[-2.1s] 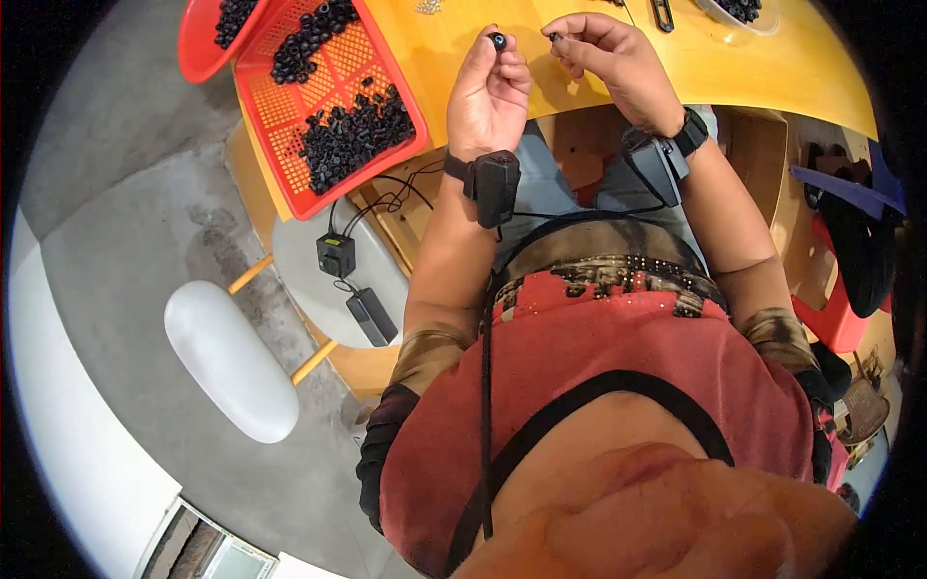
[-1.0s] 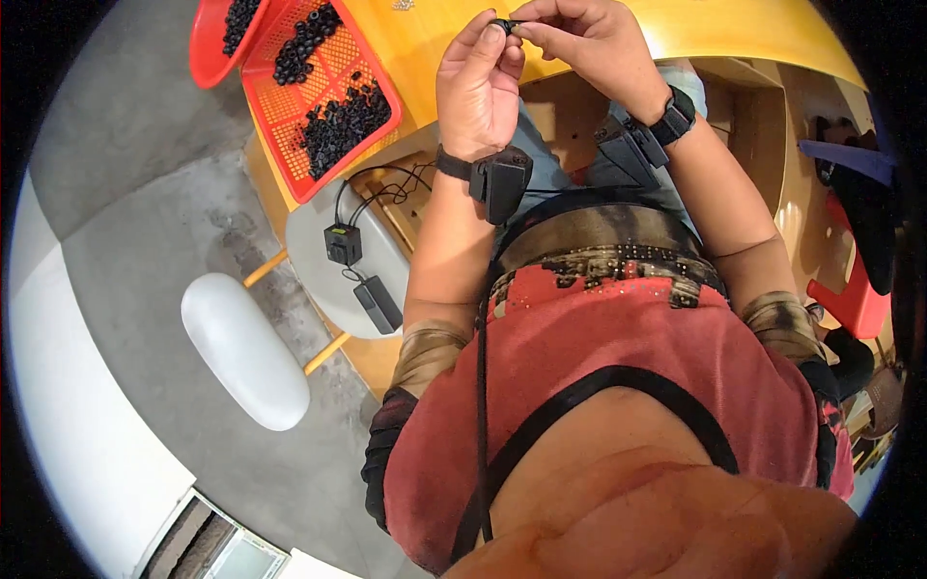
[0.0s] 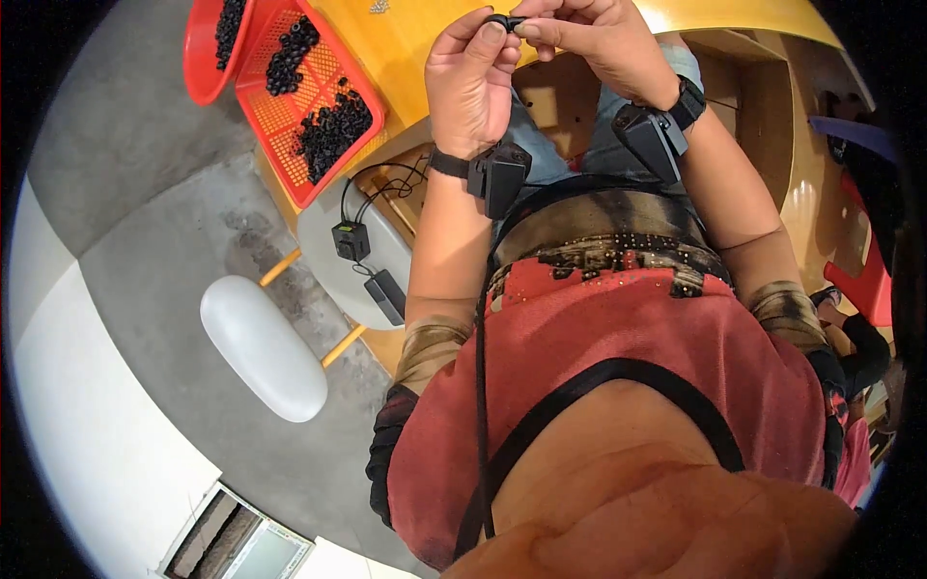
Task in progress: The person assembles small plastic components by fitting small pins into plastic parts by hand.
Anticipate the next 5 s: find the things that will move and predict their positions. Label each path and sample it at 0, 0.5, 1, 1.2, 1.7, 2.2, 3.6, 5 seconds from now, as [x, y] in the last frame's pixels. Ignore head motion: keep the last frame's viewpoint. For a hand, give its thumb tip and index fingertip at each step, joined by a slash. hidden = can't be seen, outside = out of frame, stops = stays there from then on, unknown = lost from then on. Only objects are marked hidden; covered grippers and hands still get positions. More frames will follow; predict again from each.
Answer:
round black plastic cap: [497, 22] [487, 27] [489, 40] [488, 47] [485, 59] [479, 57] [465, 50] hidden
small black plastic insert: [516, 22] [506, 29] [502, 47] [502, 54] hidden hidden hidden hidden
left hand: [478, 33]/[475, 14] [471, 53]/[465, 26] [475, 52]/[454, 21] [478, 53]/[446, 17] [479, 67]/[460, 31] [479, 64]/[453, 29] [442, 53]/[449, 35] [467, 52]/[466, 50]
right hand: [526, 26]/[511, 19] [514, 33]/[504, 26] [507, 56]/[485, 35] [506, 68]/[460, 43] [496, 89]/[460, 69] [491, 78]/[469, 70] [474, 69]/[454, 59] outside

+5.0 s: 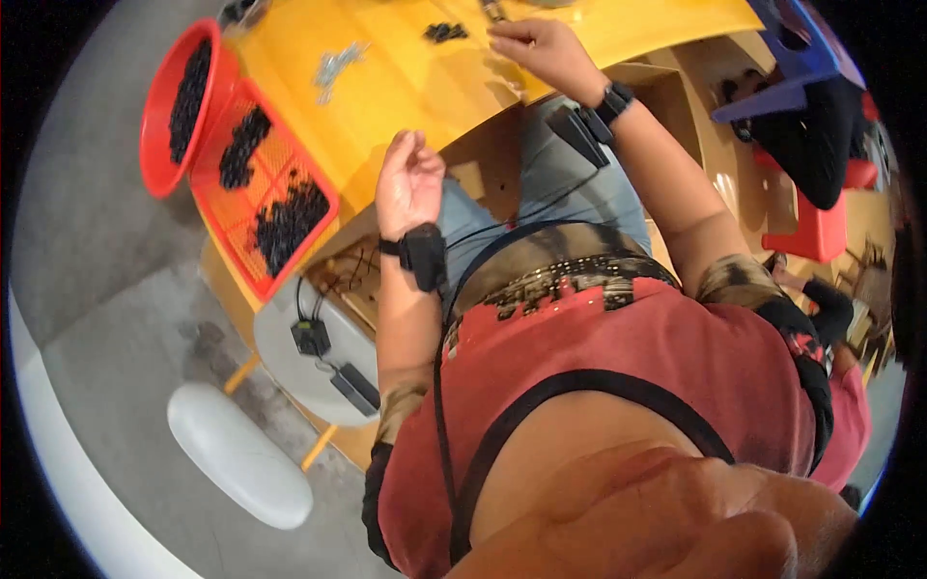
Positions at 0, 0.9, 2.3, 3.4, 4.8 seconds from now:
left hand: [406, 133]/[405, 132] [263, 222]/[268, 214] [274, 549]/outside [313, 225]/[356, 181] [411, 110]/[402, 106]
right hand: [499, 40]/[497, 29] [358, 71]/[353, 61] [374, 90]/[364, 81] [387, 81]/[391, 78] [408, 56]/[415, 52]

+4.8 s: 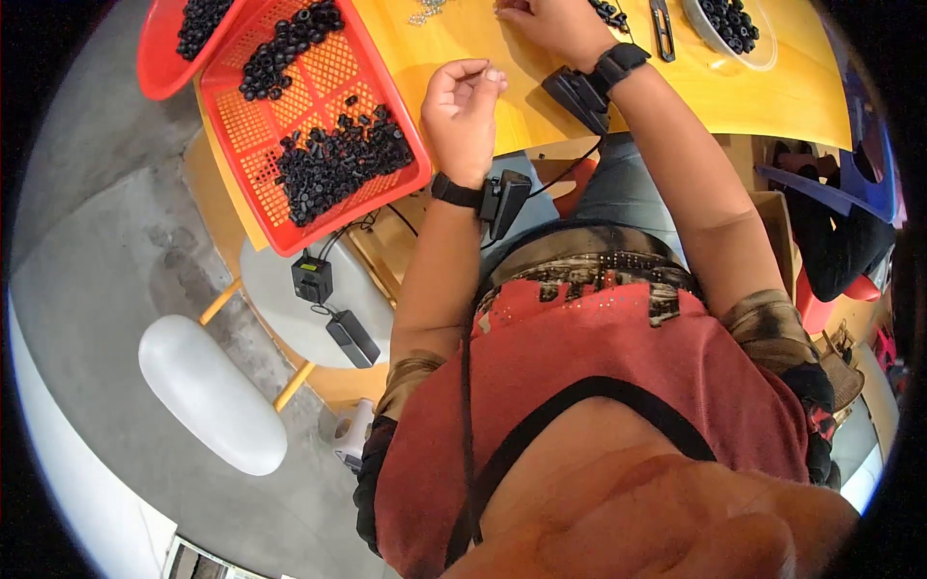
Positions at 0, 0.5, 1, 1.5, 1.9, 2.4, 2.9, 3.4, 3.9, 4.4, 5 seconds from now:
round black plastic cap: hidden hidden hidden hidden hidden hidden [308, 155] [377, 125] [459, 99] [488, 89] [490, 101]
tiny silver metal pin: hidden hidden hidden hidden hidden [522, 80] [517, 66] [527, 69] [506, 86] [520, 94] [521, 103]
left hand: [493, 74]/[482, 66] [490, 72]/[481, 67] [487, 70]/[479, 65] [476, 99]/[467, 86] [271, 144]/[266, 139] [287, 110]/[273, 116] [301, 153]/[315, 141] [213, 241]/[217, 212] [427, 108]/[439, 84] [468, 102]/[469, 77] [480, 116]/[473, 83]
right hand: [501, 13]/[507, 11] outside outside [513, 39]/[517, 30] [512, 71]/[516, 65] [525, 80]/[527, 76] [520, 70]/[520, 63] [534, 76]/[531, 72] [511, 93]/[507, 88] [530, 105]/[524, 94] [536, 110]/[532, 100]

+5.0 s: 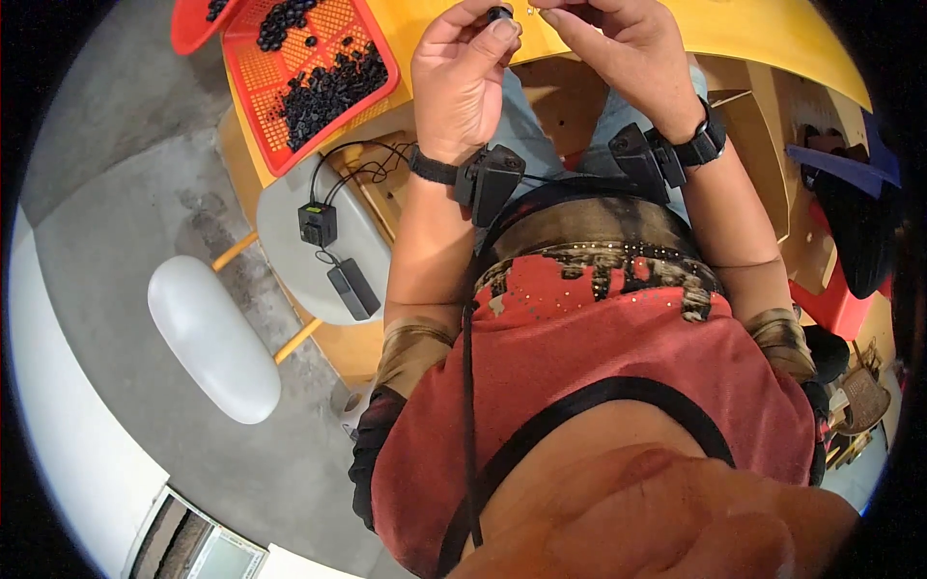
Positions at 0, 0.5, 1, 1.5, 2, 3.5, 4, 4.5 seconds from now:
round black plastic cap: [500, 14] [497, 22] [500, 31] [510, 24] [500, 20] [495, 23] [502, 23] [522, 26]
small black plastic insert: hidden hidden hidden hidden hidden hidden [560, 1] [547, 26]
left hand: [488, 28]/outside [492, 34]/[489, 9] [474, 41]/[479, 17] [492, 38]/[496, 14] [483, 27]/[496, 9] [475, 25]/[479, 9] [476, 23]/[486, 10] [492, 27]/[505, 12]
right hand: [549, 17]/[544, 7] [541, 24]/[533, 14] [542, 23]/[536, 14] [531, 25]/[528, 8] [520, 40]/[512, 18] outside [559, 8]/outside [547, 35]/[537, 23]

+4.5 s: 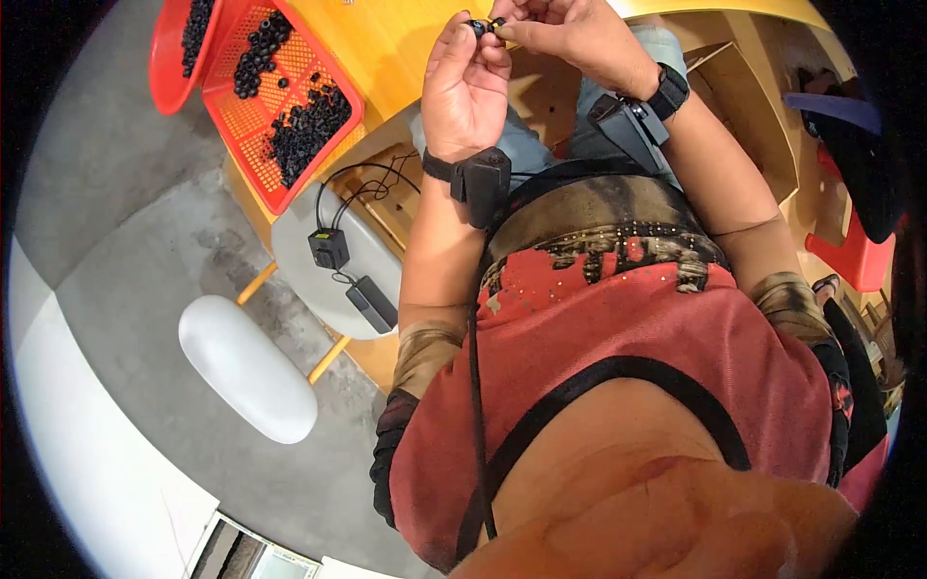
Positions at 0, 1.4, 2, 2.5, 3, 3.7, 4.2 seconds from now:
round black plastic cap: [475, 28] [508, 24] [512, 34] [523, 41] [522, 36] [523, 44] [530, 57]
small black plastic insert: [495, 23] [531, 23] [528, 34] [543, 46] [543, 40] [546, 52] hidden
left hand: [448, 35]/[455, 18] [496, 35]/[489, 11] [519, 50]/[493, 25] [514, 55]/[503, 25] [509, 52]/[499, 16] [511, 57]/[472, 15] [508, 65]/[475, 16]
right hand: [498, 32]/[486, 22] [547, 31]/[533, 21] [540, 42]/[532, 27] [557, 53]/[543, 39] [555, 40]/[539, 32] [552, 64]/[505, 27] [563, 103]/[515, 73]

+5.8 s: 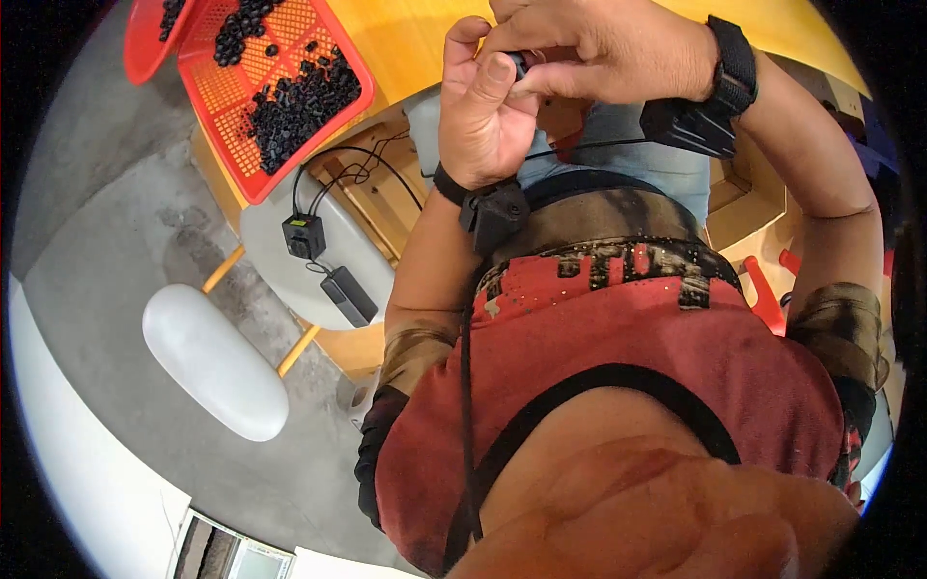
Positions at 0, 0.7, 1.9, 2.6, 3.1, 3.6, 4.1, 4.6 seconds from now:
round black plastic cap: [517, 64] [525, 58] [468, 31] [475, 27] [502, 42] [507, 53] [462, 29] [488, 24]
left hand: [492, 59]/[484, 15] [494, 48]/[500, 23] [428, 37]/[455, 16] [449, 40]/[472, 11] [464, 67]/[499, 21] [453, 77]/[494, 27] [414, 43]/[461, 10] [450, 29]/[485, 8]
right hand: [523, 91]/[498, 61] [533, 81]/[525, 56] [479, 54]/[455, 26] [481, 45]/[454, 4] [441, 67]/[427, 33] [451, 71]/[444, 45] [462, 81]/outside [505, 47]/[485, 9]

